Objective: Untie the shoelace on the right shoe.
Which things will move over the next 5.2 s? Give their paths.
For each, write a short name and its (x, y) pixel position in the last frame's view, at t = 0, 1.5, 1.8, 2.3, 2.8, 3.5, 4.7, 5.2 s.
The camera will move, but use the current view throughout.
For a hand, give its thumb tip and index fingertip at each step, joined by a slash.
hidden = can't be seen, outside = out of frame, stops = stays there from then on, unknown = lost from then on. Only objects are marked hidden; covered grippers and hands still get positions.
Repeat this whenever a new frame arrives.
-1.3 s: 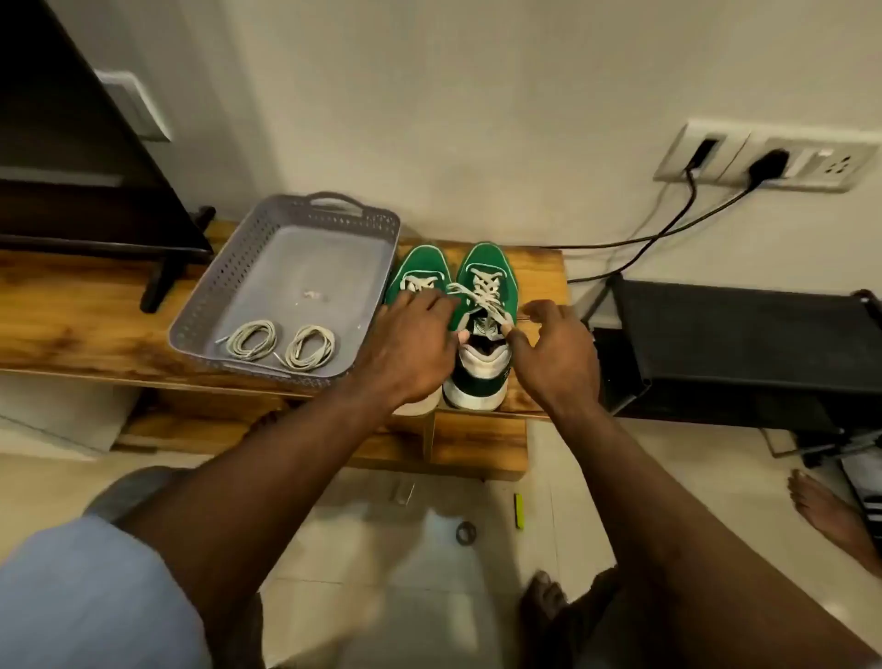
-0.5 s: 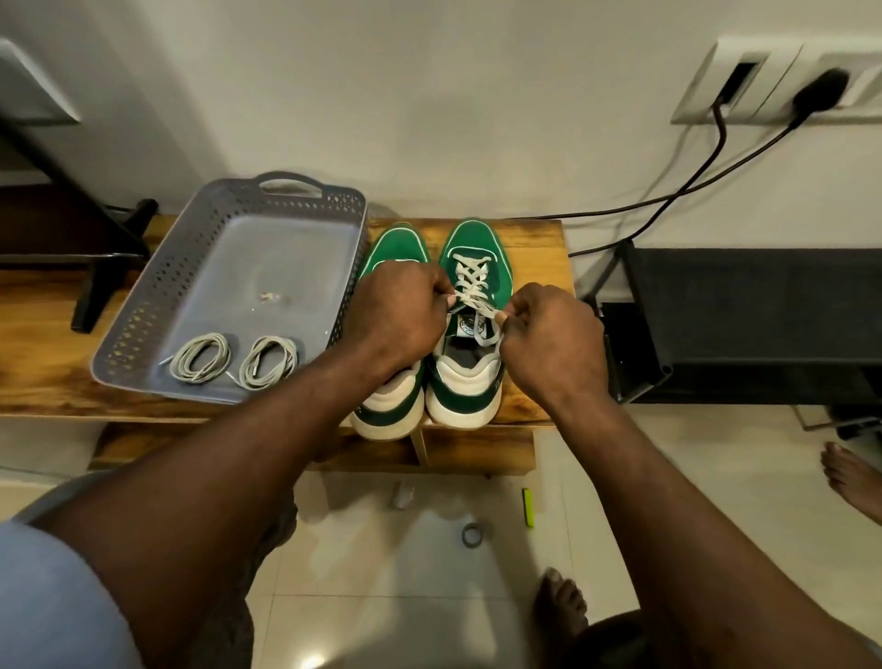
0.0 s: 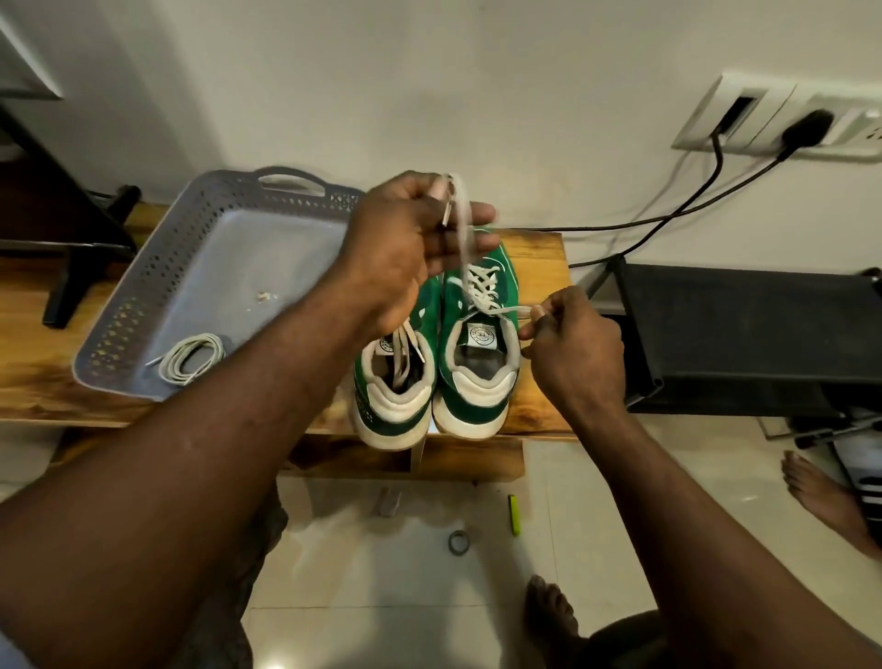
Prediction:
green and white sneaker: (477, 335) (477, 335) (480, 344) (479, 346) (481, 347) (494, 351) (493, 348) (486, 346)
white shoelace: (481, 287) (492, 306) (501, 303) (481, 296) (495, 307) (494, 300) (501, 297) (483, 294)
left hand: (438, 194)/(459, 197) (479, 326)/(481, 301) (478, 322)/(486, 305) (412, 232)/(405, 221) (484, 326)/(499, 300) (465, 293)/(472, 293) (505, 310)/(479, 325) (460, 246)/(461, 240)
right hand: (537, 307)/(537, 308) (511, 304)/(516, 291) (549, 282)/(534, 273) (556, 303)/(576, 267) (496, 332)/(513, 286) (518, 324)/(533, 291) (530, 323)/(536, 300) (517, 321)/(527, 302)

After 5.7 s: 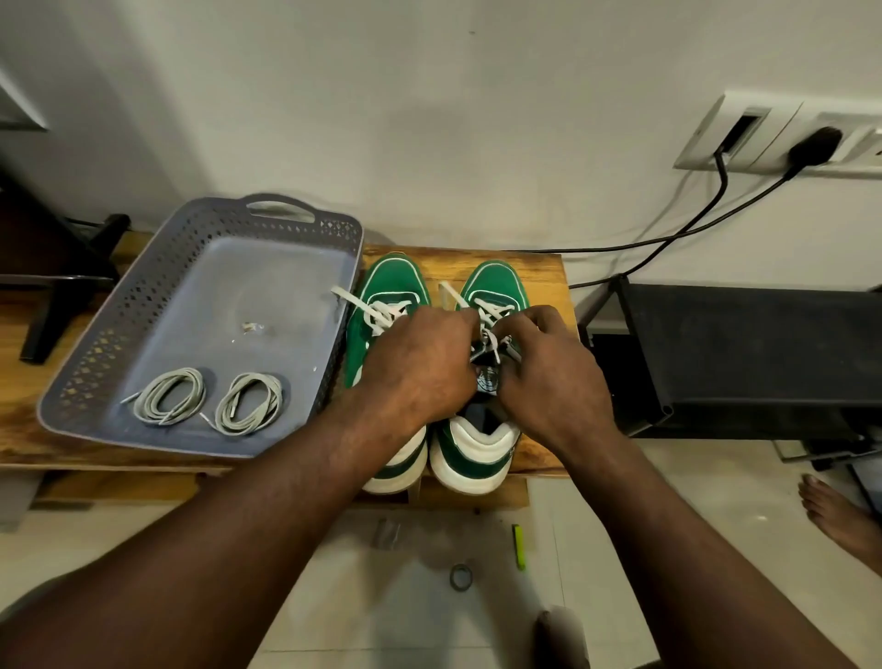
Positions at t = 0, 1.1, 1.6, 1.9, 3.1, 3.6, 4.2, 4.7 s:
green and white sneaker: (481, 381) (486, 386) (487, 388) (486, 387) (488, 390) (494, 388) (492, 393) (494, 396)
white shoelace: (489, 324) (498, 332) (486, 334) (505, 325) (487, 334) (503, 336) stops
left hand: (470, 360)/(479, 323) (471, 359)/(456, 355) (471, 355)/(471, 329) (469, 358)/(461, 337) (467, 355)/(460, 353) (468, 357)/(466, 352) (478, 371)/(488, 330) (495, 371)/(501, 329)
right hand: (498, 355)/(499, 319) (535, 324)/(519, 337) (479, 351)/(484, 346) (558, 279)/(538, 284) (495, 345)/(500, 335) (529, 299)/(531, 318) (553, 323)/(591, 291) (518, 357)/(530, 312)

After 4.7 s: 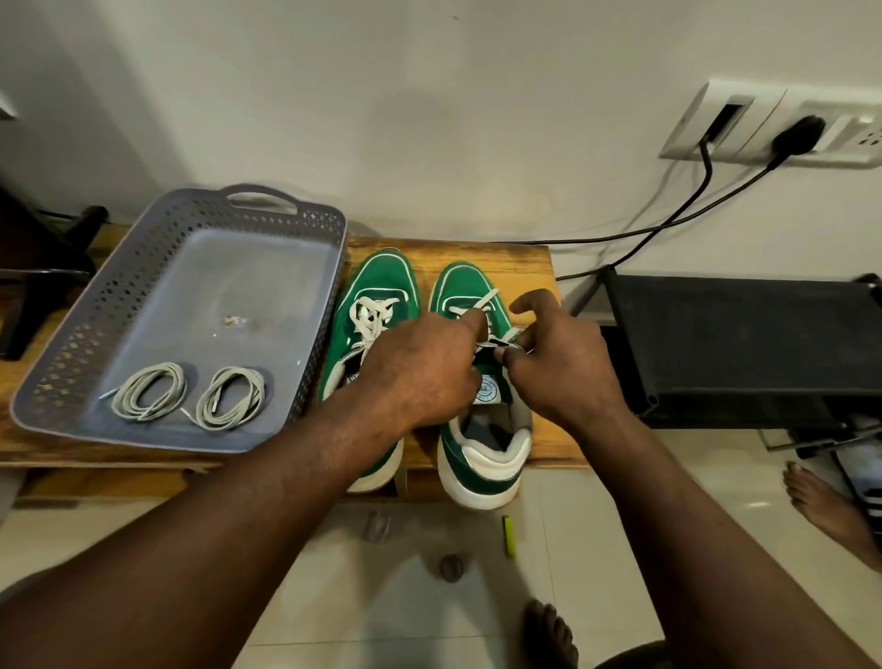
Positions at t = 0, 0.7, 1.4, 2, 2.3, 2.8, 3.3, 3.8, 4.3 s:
white shoelace: (489, 331) (487, 336) (492, 330) (481, 336) (466, 317) (481, 333) (487, 303) (473, 327) (477, 322)
left hand: (480, 362)/(485, 320) (473, 377)/(473, 351) (501, 328)/(482, 351) (490, 348)/(468, 362) (481, 247)/(478, 280) (470, 340)/(474, 309) (489, 300)/(487, 288) (447, 324)/(431, 277) (443, 335)/(440, 340)
right hand: (503, 348)/(514, 303) (509, 360)/(510, 318) (505, 360)/(507, 317) (496, 359)/(502, 320) (502, 357)/(506, 319) (499, 353)/(504, 317) (504, 349)/(509, 325) (495, 346)/(486, 320) (467, 341)/(490, 344)

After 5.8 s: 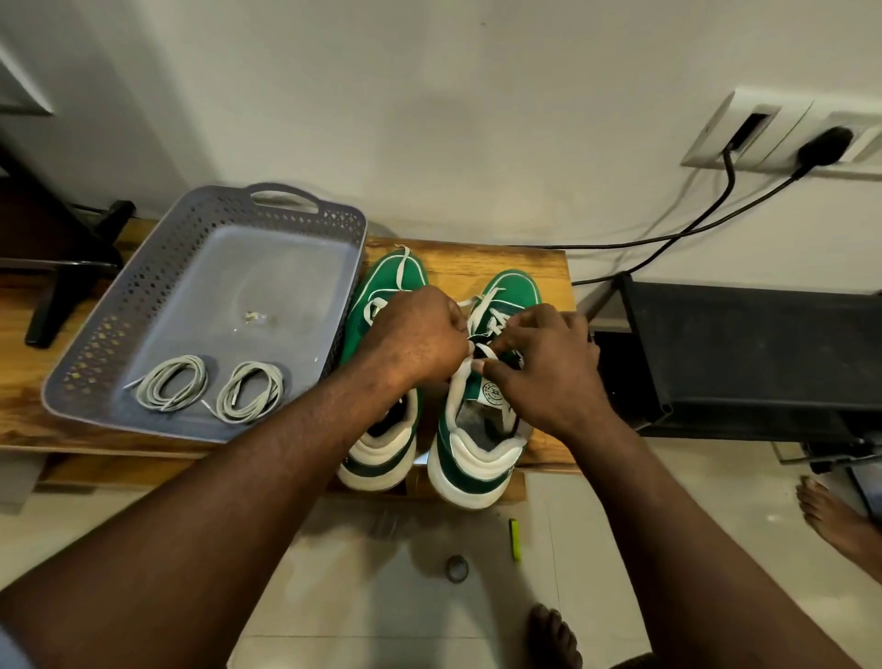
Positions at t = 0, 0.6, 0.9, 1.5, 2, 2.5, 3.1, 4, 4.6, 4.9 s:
green and white sneaker: (487, 389) (489, 389) (487, 389) (490, 389) (493, 393) (496, 395) (498, 399) (500, 401) (492, 402) (492, 401)
white shoelace: (487, 327) (503, 331) (488, 328) (507, 333) (503, 330) (496, 320) (496, 322) (505, 330) (508, 334) (492, 337)
left hand: (466, 341)/(469, 341) (462, 337)/(464, 321) (465, 340)/(462, 337) (457, 351)/(465, 346) (493, 352)/(510, 325) (501, 362)/(496, 335) (509, 345)/(499, 350) (508, 335)/(491, 359) (513, 337)/(498, 355) (502, 336)/(474, 354)
right hand: (474, 358)/(484, 352) (524, 311)/(536, 320) (482, 346)/(487, 345) (541, 304)/(541, 327) (496, 355)/(518, 314) (522, 351)/(534, 327) (520, 350)/(534, 329) (523, 351)/(536, 338) (513, 354)/(527, 338) (514, 354)/(529, 337)

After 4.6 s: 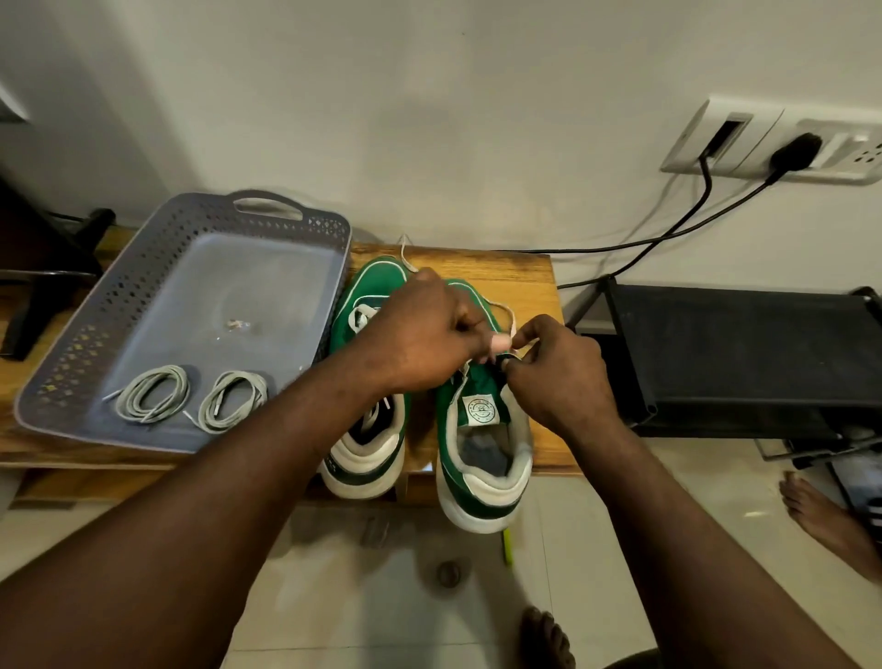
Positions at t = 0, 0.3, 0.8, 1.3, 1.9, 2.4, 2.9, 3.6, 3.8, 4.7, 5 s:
white shoelace: (493, 339) (477, 342) (458, 344) (491, 336) (479, 335) (475, 332) (466, 333) (471, 347) (488, 339) (490, 341) (487, 355)
left hand: (498, 342)/(483, 360) (488, 341)/(460, 359) (472, 245)/(438, 275) (497, 349)/(501, 341) (448, 317)/(444, 281) (444, 347)/(443, 336) (449, 352)/(445, 348) (456, 358)/(441, 361) (465, 361)/(439, 359) (471, 360)/(458, 352) (454, 361)/(455, 353)
right hand: (499, 358)/(513, 343) (500, 358)/(515, 341) (502, 356)/(517, 338) (500, 360)/(513, 341) (499, 357)/(507, 337) (468, 354)/(495, 362) (486, 336)/(483, 336) (468, 357)/(472, 360) (518, 327)/(515, 328) (505, 339)/(505, 345) (499, 357)/(503, 369)

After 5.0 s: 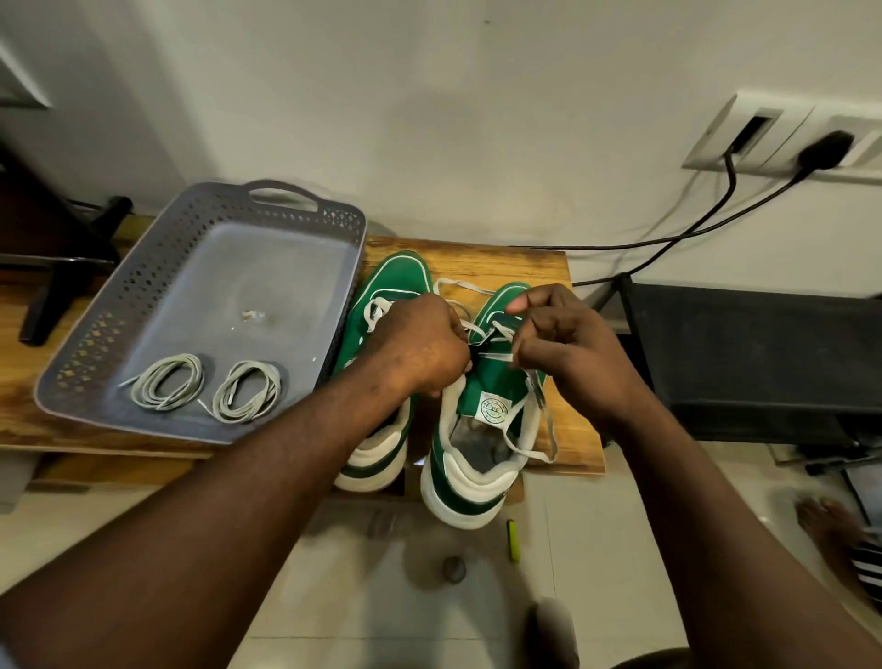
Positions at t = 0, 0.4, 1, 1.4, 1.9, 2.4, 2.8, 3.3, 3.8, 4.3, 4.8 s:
green and white sneaker: (485, 406) (487, 405) (490, 407) (491, 409) (496, 419) (494, 421) (506, 425) (503, 426) (491, 421) stops
left hand: (469, 356)/(470, 348) (458, 354)/(462, 348) (492, 369)/(513, 317) (487, 371)/(514, 325) (481, 380)/(494, 359) (509, 354)/(502, 352) (501, 343)/(485, 358) (506, 360)/(476, 374) (506, 340)/(497, 343) (490, 353)/(472, 317) (502, 356)/(494, 348)
right hand: (517, 353)/(520, 365) (549, 320)/(546, 333) (497, 363)/(517, 329) (520, 359)/(532, 328) (530, 366)/(537, 337) (514, 362)/(521, 331) (525, 359)/(534, 336) (521, 363)/(530, 342) (516, 356)/(527, 337) (521, 360)/(523, 340) (517, 364)/(523, 337)

